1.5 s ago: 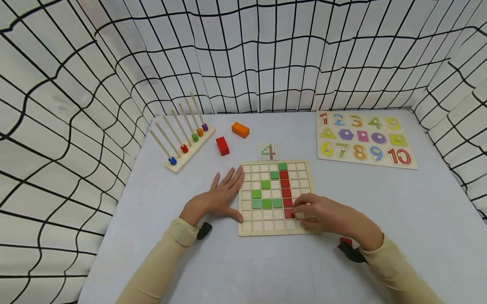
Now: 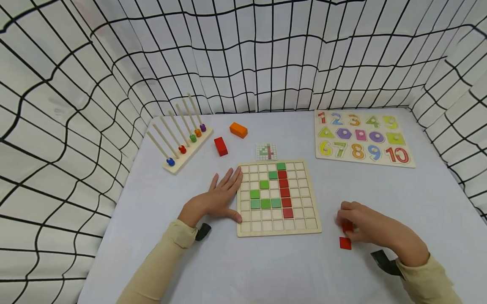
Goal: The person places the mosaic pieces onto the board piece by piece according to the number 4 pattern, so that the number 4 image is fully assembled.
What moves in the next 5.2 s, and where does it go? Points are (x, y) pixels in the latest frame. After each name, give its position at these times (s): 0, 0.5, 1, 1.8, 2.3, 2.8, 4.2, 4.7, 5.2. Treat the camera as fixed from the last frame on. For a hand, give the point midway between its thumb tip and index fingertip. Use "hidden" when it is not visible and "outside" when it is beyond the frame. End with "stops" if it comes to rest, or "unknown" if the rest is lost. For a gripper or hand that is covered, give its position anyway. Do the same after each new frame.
red square mosaic tile: (347, 226) (329, 217) (307, 218) (288, 224) stops
red square mosaic tile: (345, 243) (345, 243) (345, 243) hidden hidden hidden (345, 243) (347, 235) (328, 211)
right hand: (332, 231) (316, 222) (296, 222) (279, 227) (279, 229) (279, 230) (328, 246) (333, 238) (316, 215)

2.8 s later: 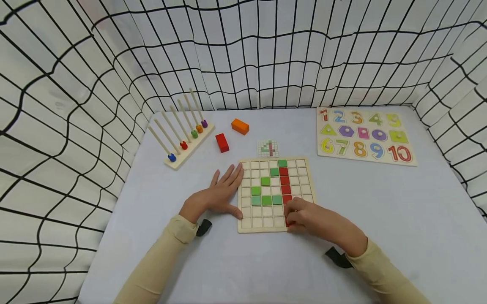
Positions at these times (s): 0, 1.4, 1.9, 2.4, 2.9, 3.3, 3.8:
red square mosaic tile: hidden (346, 241) (348, 233) (329, 209) (312, 197) (301, 197) hidden
right hand: (279, 228) (328, 244) (334, 236) (317, 212) (300, 201) (290, 200) unknown

